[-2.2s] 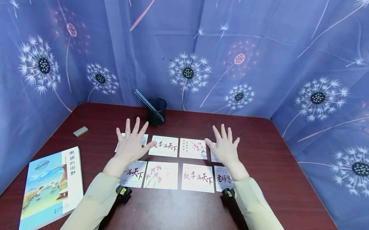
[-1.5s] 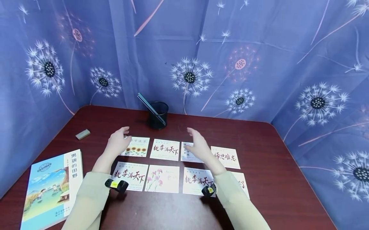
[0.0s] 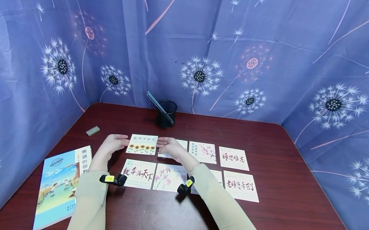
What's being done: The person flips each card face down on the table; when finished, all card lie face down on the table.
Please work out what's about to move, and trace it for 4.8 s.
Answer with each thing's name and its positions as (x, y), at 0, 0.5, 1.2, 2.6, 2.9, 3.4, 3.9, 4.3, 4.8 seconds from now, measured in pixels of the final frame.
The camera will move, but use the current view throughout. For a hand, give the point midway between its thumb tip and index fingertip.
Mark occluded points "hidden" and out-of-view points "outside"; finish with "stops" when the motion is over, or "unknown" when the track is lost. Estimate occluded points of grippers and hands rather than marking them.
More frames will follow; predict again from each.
sunflower greeting card: (142, 144) (143, 142) (143, 144) (146, 137) (141, 134) (137, 135) (140, 140) (142, 143) (143, 145)
left hand: (129, 140) (130, 140) (131, 140) (151, 135) (144, 131) (129, 127) (130, 136) (129, 140) (130, 142)
right hand: (160, 145) (160, 140) (157, 140) (154, 132) (156, 132) (164, 135) (179, 138) (187, 139) (191, 140)

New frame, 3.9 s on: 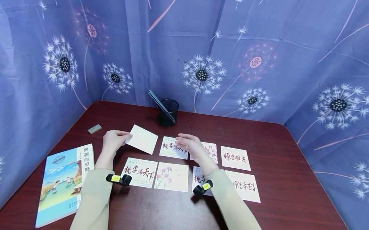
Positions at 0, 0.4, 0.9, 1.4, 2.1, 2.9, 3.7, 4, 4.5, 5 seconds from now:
left hand: (131, 134) (131, 138) (132, 141) (158, 138) (165, 139) (165, 141) (164, 141) (164, 141) (178, 141) (184, 142)
right hand: (181, 137) (189, 139) (193, 139) (199, 141) (196, 146) (194, 147) (194, 147) (194, 146) (194, 144) (193, 143)

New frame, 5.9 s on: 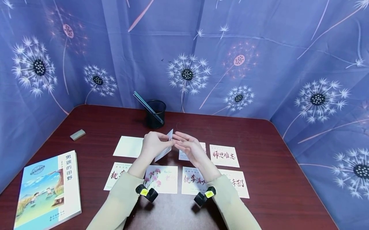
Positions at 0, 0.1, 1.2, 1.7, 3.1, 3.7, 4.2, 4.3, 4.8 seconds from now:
left hand: (174, 139) (174, 139) (150, 138) (151, 146) (168, 140) (184, 142) (184, 145) (184, 145) (185, 148)
right hand: (179, 138) (179, 138) (179, 143) (181, 142) (195, 138) (212, 144) (214, 147) stops

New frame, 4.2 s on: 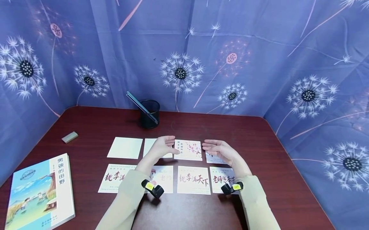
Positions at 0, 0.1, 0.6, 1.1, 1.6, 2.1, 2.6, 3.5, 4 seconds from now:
pink blossom greeting card: (188, 150) (188, 150) (188, 150) (188, 150) (188, 149) (189, 148) (192, 147) (193, 146) (194, 145)
left hand: (179, 144) (179, 144) (180, 147) (179, 146) (180, 147) (180, 147) (183, 148) (198, 143) (201, 140)

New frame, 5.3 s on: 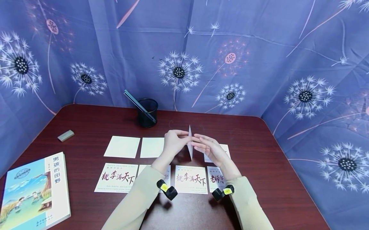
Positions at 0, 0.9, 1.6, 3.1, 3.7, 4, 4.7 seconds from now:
pink blossom greeting card: (190, 142) (187, 147) (187, 149) stops
left hand: (192, 134) (178, 145) (177, 147) (209, 148) (211, 150) (210, 152) (211, 154)
right hand: (199, 137) (211, 132) (212, 132) (233, 144) (238, 149) stops

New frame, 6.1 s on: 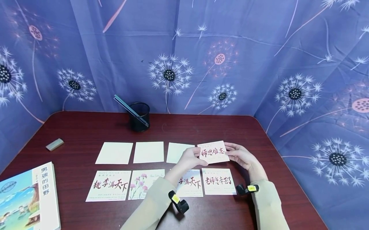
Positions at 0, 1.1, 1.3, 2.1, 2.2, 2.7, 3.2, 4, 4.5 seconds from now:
left hand: (206, 156) (220, 145) (218, 144) (217, 139) (217, 139) (216, 140) (206, 145) (202, 151) (202, 152)
right hand: (227, 148) (226, 143) (226, 139) (220, 140) (219, 140) (219, 141) (219, 143) (219, 146) (218, 148)

